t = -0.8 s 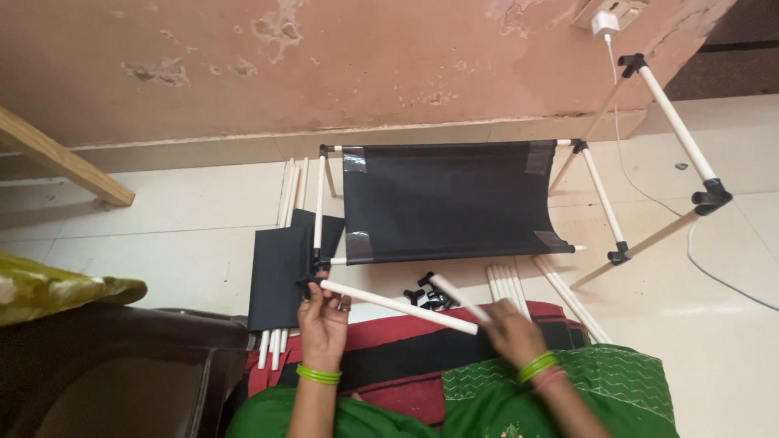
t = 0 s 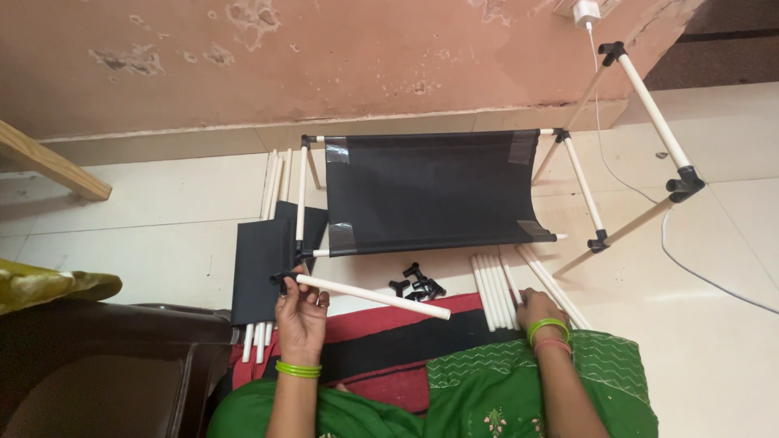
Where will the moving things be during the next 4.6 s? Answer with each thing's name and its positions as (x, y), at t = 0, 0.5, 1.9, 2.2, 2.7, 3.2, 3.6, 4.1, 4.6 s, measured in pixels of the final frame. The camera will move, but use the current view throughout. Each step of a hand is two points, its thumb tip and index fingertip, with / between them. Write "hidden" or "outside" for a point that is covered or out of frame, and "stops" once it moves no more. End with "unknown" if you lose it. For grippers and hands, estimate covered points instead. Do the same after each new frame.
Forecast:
long white tube: (374, 296) (376, 294) (414, 318) (411, 320) (414, 313) (496, 269) (514, 277) (572, 284) (557, 289)
black plastic connector: (284, 279) (285, 279) (343, 284) (342, 282) (326, 284) (386, 305) (395, 285) stops
left hand: (286, 280)/(298, 271) (288, 279)/(301, 269) (356, 288)/(352, 268) (355, 285)/(352, 266) (341, 280)/(340, 270) (395, 307)/(390, 296) (400, 311)/(394, 291) (389, 300)/(387, 289) (391, 298)/(390, 288)
right hand: (522, 306)/(523, 295) (519, 301)/(517, 292) (455, 336)/(436, 340) (435, 338)/(418, 340) (440, 334)/(438, 318) (513, 300)/(516, 286) (543, 308)/(541, 291) (587, 305)/(590, 295) (570, 316)/(573, 300)

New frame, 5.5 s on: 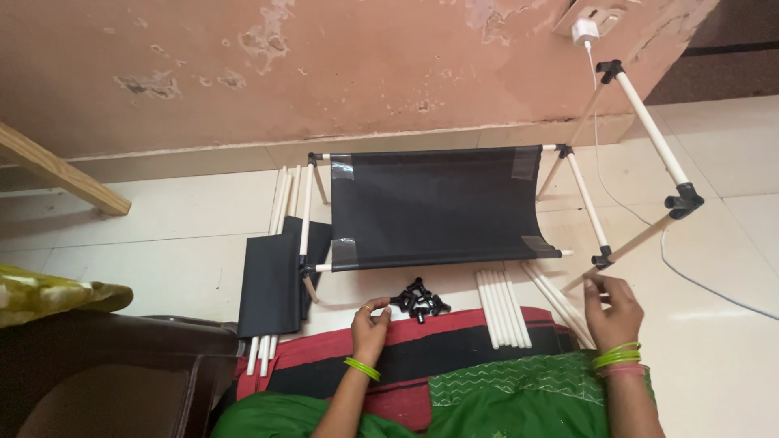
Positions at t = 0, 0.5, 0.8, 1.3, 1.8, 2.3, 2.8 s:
left hand: (389, 310)/(387, 301) (391, 312)/(392, 305) (430, 322)/(434, 316) (560, 275)/(574, 245) (562, 271)/(573, 262) (581, 269)/(585, 254) (593, 263)/(595, 245)
right hand: (592, 283)/(592, 277) (635, 260)/(641, 250) (633, 251)/(628, 235) (606, 251)/(604, 239) (610, 251)/(604, 239) stops

